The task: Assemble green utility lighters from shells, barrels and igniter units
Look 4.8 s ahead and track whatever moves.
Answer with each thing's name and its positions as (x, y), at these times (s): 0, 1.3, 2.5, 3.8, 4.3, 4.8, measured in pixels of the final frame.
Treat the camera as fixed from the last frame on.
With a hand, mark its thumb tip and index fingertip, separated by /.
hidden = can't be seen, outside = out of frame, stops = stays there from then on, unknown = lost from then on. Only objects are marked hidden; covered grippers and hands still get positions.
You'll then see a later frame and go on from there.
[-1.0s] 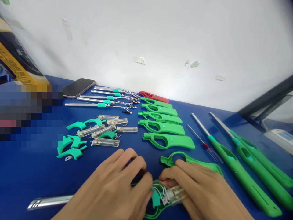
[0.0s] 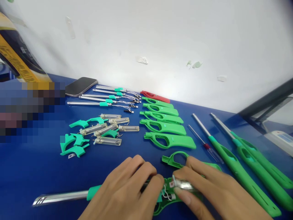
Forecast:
clear plastic fuel tank unit: (187, 185) (185, 194) (181, 191) (183, 189) (180, 188) (178, 189)
left hand: (150, 185)/(159, 185) (154, 190)/(161, 186) (157, 186)/(163, 182) (154, 186)/(163, 181) (153, 191)/(164, 183) (153, 196)/(165, 182)
right hand: (189, 186)/(176, 185) (180, 186)/(168, 176) (187, 189)/(173, 184) (187, 186)/(171, 181) (187, 186)/(170, 183) (186, 191)/(172, 190)

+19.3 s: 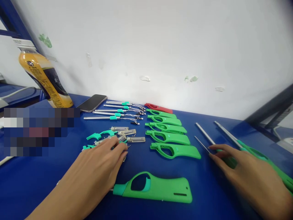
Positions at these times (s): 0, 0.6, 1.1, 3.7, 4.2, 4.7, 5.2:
screwdriver with red and clear handle: (211, 153) (214, 146) (213, 144) hidden hidden hidden hidden
small metal screw: hidden hidden (132, 160) (156, 167) hidden hidden hidden
left hand: (123, 149)/(125, 152) (122, 151)/(127, 155) (127, 157)/(132, 163) (159, 160)/(157, 174) unknown
right hand: (210, 155)/(208, 150) (217, 148)/(215, 141) (215, 144)/(213, 139) unknown

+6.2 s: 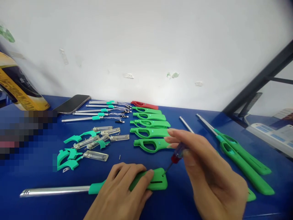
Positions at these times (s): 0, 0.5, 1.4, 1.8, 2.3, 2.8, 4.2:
screwdriver with red and clear handle: (175, 158) (172, 163) (178, 162) (176, 166) (177, 163) (179, 163) (175, 160)
right hand: (177, 153)/(172, 134) (173, 158)/(175, 141) (173, 156)/(174, 144) (173, 158)/(172, 158) (172, 160)/(169, 157) (172, 156)/(174, 151) (183, 154)/(179, 132)

